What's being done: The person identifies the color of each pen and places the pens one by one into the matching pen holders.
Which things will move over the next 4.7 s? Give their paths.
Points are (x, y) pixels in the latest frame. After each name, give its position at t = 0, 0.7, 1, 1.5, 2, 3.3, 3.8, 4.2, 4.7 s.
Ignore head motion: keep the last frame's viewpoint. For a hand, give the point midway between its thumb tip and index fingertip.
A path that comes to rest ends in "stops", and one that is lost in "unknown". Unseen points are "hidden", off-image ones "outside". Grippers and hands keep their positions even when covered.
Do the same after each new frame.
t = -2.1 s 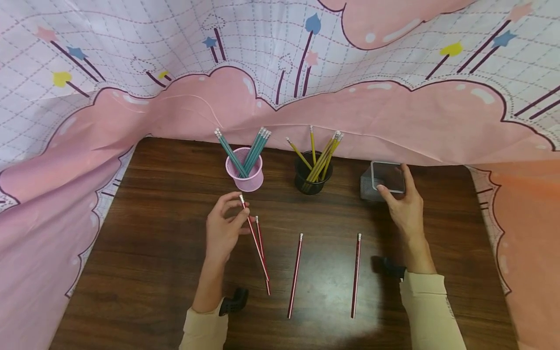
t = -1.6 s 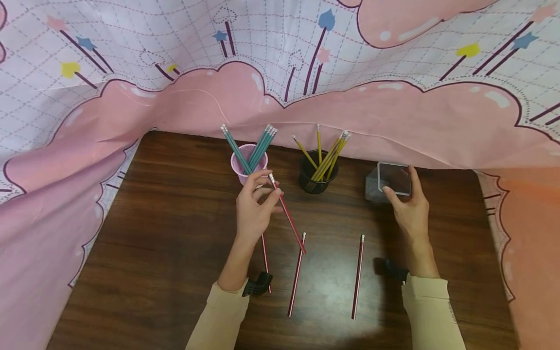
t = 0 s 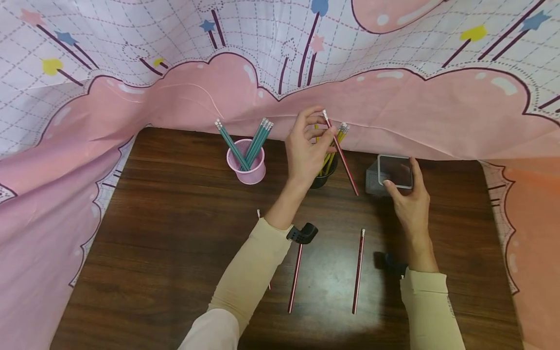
red striped pencil: (341, 153) (371, 142) (378, 148) (386, 165) stops
left hand: (333, 119) (363, 112) (373, 117) (383, 126) (375, 127) (324, 151) (295, 166) (290, 172) (274, 187)

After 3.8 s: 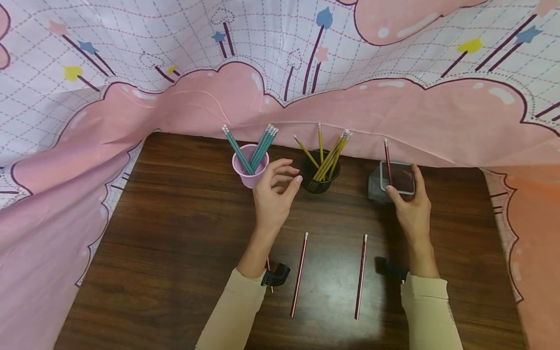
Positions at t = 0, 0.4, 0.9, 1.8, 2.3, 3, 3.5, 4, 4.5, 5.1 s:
red striped pencil: (268, 262) (268, 262) (268, 262) (268, 262) (268, 262) (266, 254) (265, 252) (279, 243) (297, 225) (320, 217)
left hand: (299, 169) (294, 175) (278, 191) (267, 211) (272, 220) (270, 223) (269, 220) (284, 211) (302, 196) (324, 186)

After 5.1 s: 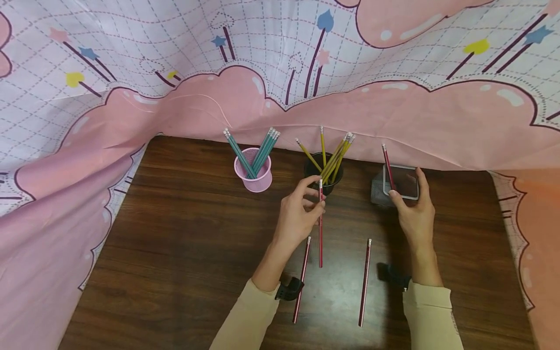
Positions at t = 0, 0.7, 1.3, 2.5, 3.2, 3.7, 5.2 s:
red striped pencil: (321, 224) (345, 208) (355, 200) (379, 174) (387, 156) (389, 156) (390, 173)
left hand: (326, 190) (352, 177) (362, 168) (390, 144) (397, 128) (396, 127) (385, 140)

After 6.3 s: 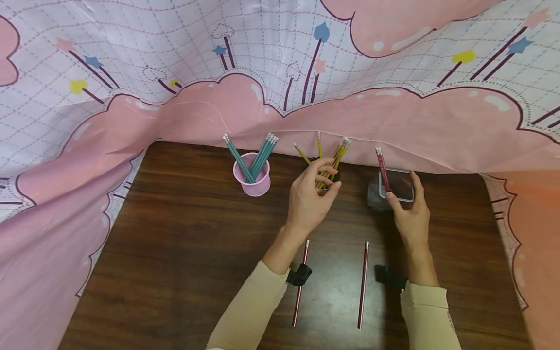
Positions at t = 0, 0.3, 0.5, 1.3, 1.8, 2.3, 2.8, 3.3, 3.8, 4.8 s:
red striped pencil: (300, 287) (300, 287) (300, 287) (300, 287) (300, 287) (300, 287) (298, 287) (299, 284) (308, 279) (330, 248)
left hand: (340, 172) (332, 185) (327, 189) (315, 212) (311, 225) (311, 239) (309, 244) (309, 243) (316, 238) (337, 212)

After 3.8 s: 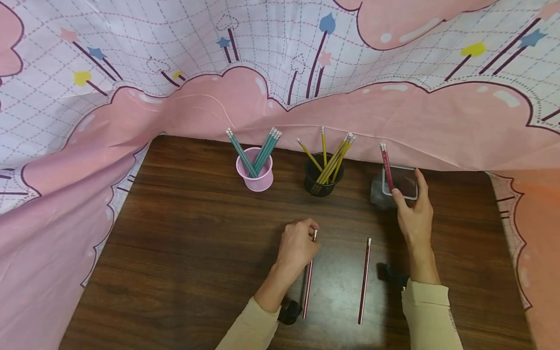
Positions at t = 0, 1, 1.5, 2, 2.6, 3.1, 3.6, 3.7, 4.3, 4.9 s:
red striped pencil: (310, 274) (333, 245) (344, 211) (354, 193) (362, 164) (381, 147) (391, 155) (391, 155) (391, 175) hidden
left hand: (319, 234) (340, 208) (350, 178) (362, 159) (364, 129) (384, 113) (398, 122) (400, 123) (402, 128) (387, 136)

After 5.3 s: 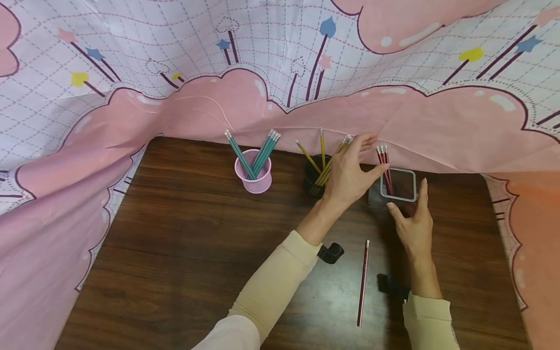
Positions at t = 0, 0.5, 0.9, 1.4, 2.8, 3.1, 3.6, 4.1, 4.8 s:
red striped pencil: (363, 283) (363, 283) (363, 283) (363, 283) (363, 283) (363, 282) (362, 281) (362, 281) (389, 257)
left hand: (384, 151) (391, 165) (386, 174) (383, 178) (389, 181) stops
right hand: (407, 191) (407, 196) (404, 203) (401, 213) (373, 244) (371, 245) (373, 247) (373, 246) (410, 225)

